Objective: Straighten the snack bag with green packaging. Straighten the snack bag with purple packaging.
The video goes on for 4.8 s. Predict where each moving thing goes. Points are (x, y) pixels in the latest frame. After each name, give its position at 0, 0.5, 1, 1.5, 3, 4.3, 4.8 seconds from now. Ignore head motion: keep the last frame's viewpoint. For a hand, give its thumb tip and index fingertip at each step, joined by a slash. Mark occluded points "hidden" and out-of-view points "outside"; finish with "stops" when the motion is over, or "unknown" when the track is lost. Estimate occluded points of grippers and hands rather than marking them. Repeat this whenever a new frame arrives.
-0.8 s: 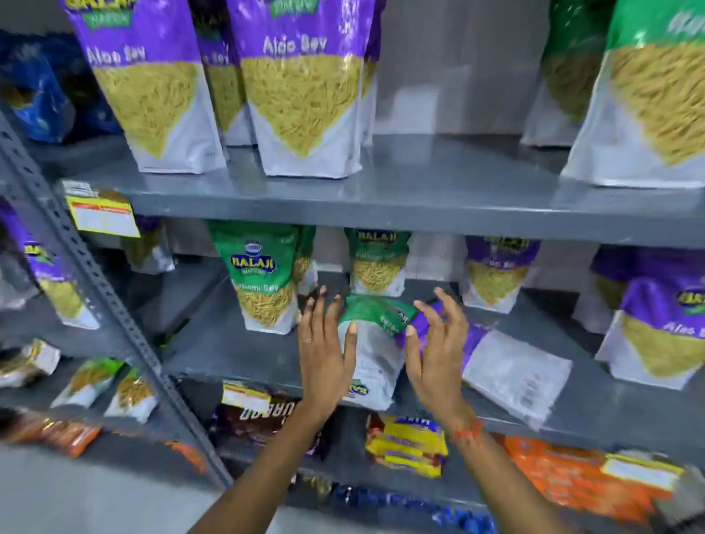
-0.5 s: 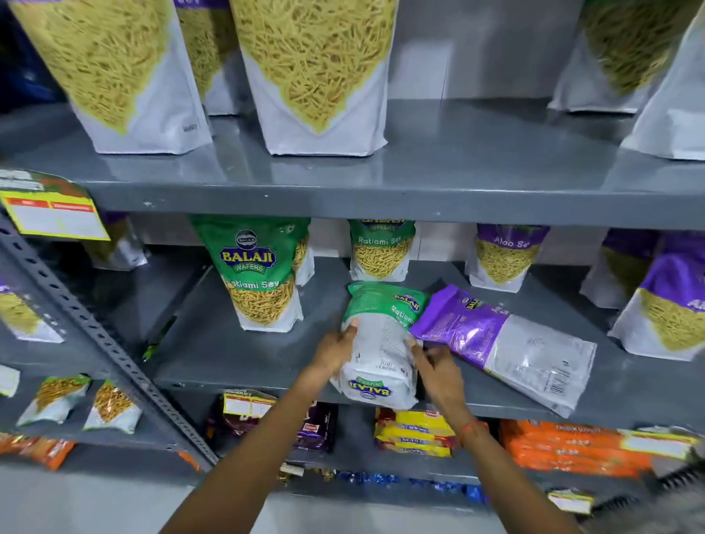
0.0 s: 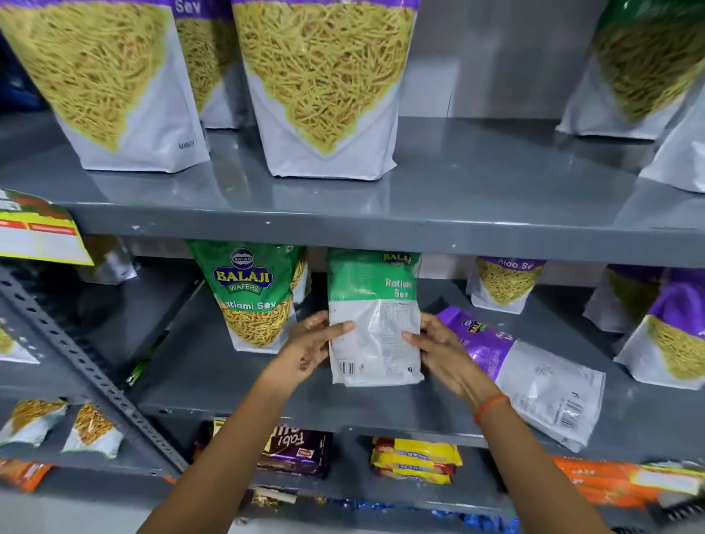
green Ratlami Sev snack bag: (374, 319) (393, 310) (378, 314) (374, 306) (368, 305) stops
purple Aloo Sev snack bag: (527, 374) (527, 374) (527, 374) (527, 374) (542, 313) (552, 308) (552, 308)
purple Aloo Sev snack bag: (672, 334) (672, 334) (672, 334) (672, 334) (672, 334) (672, 334) (666, 314)
left hand: (349, 334)/(352, 319) (395, 354)/(373, 336) (354, 331)/(348, 321) (342, 320)/(322, 301) (556, 353)/(537, 337) (551, 344)/(514, 311) (688, 383)/(634, 336)
right hand: (405, 339)/(403, 321) (408, 356)/(415, 334) (407, 336)/(433, 307) (405, 331)/(424, 308) (580, 359)/(578, 352) (635, 342)/(631, 323) outside

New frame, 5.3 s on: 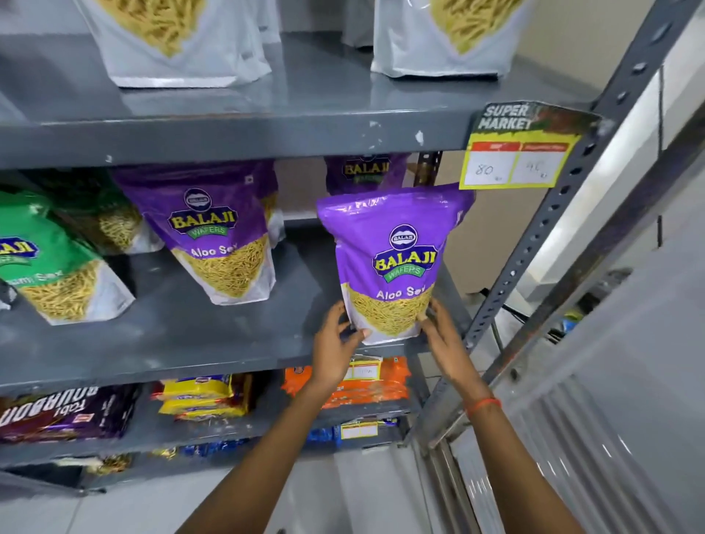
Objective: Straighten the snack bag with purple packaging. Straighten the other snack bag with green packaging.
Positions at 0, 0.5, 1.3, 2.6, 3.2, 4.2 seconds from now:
green Ratlami Sev snack bag: (44, 264) (44, 264) (44, 264) (44, 264) (41, 283) outside
purple Aloo Sev snack bag: (215, 231) (215, 231) (225, 253) (219, 280) stops
purple Aloo Sev snack bag: (394, 266) (405, 266) (442, 288) stops
left hand: (368, 333)/(354, 307) (374, 331)/(346, 296) (213, 317)/(207, 288) outside (26, 355)/(33, 327) outside
right hand: (419, 317)/(418, 296) (429, 319)/(441, 295) (256, 315)/(265, 292) (51, 296)/(64, 271) (65, 342)/(86, 321) outside

